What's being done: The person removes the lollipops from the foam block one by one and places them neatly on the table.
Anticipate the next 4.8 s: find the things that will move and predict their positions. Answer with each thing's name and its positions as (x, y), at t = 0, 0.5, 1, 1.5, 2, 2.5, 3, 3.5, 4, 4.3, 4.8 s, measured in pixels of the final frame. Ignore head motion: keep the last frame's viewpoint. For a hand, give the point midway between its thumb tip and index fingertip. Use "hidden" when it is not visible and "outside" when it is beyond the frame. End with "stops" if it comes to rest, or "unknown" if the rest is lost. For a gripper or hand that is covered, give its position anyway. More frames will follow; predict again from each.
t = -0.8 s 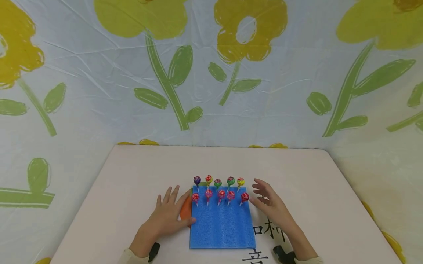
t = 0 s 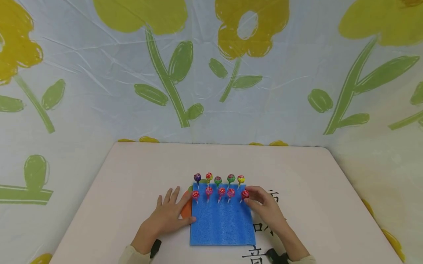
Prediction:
red lollipop: (245, 195) (244, 195) (247, 193) (254, 184) (260, 172) (260, 164) (257, 163) stops
right hand: (252, 194) (253, 194) (254, 192) (262, 184) (268, 171) (268, 161) stops

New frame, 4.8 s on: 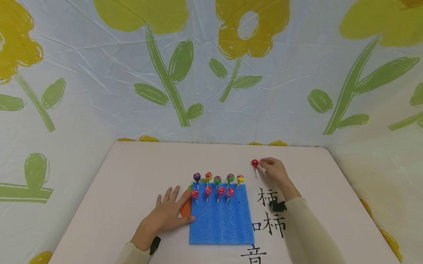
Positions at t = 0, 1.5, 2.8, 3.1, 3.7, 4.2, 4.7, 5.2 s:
pink lollipop: (230, 193) (230, 193) (231, 193) (233, 190) (249, 179) (263, 166) (265, 160) (262, 162)
right hand: (267, 161) (241, 188) (238, 190) (241, 187) (258, 177) (271, 163) (273, 156) (270, 159)

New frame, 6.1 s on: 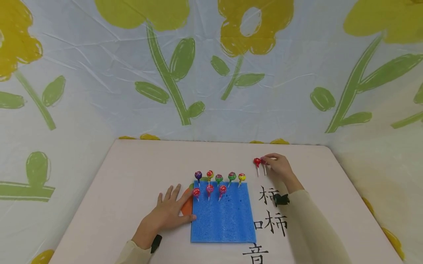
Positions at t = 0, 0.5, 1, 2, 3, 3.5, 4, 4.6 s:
pink and red lollipop: (223, 191) (223, 191) (223, 191) (223, 191) (224, 190) (231, 184) (251, 175) (273, 160)
right hand: (272, 157) (273, 155) (257, 169) (233, 187) (230, 188) (240, 182) (260, 173) (281, 156)

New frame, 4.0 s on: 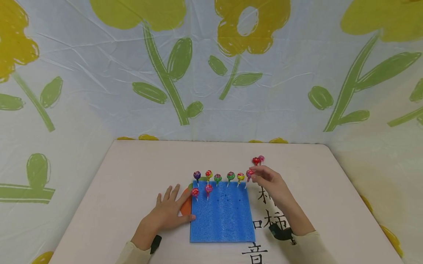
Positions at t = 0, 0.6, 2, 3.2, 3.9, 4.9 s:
pink and red lollipop: (249, 175) (271, 159) (267, 161) hidden (267, 160) (267, 160)
right hand: (258, 172) (279, 155) (275, 157) (267, 152) (241, 171) (216, 187)

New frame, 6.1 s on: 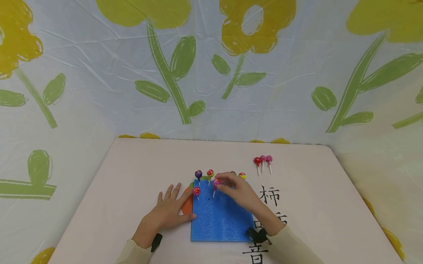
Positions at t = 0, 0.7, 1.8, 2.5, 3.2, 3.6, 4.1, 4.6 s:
pink lollipop: (216, 184) (242, 177) (278, 160) (276, 160) stops
right hand: (223, 182) (250, 176) (287, 156) (283, 156) (283, 157) (285, 155) (279, 154) (263, 162)

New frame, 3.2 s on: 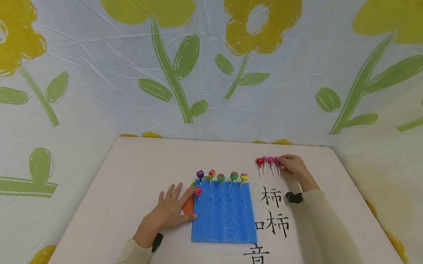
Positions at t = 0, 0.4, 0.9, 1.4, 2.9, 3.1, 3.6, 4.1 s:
right hand: (285, 158) (288, 156) (282, 155) (265, 163) (218, 182) (212, 184) (204, 190) (205, 191)

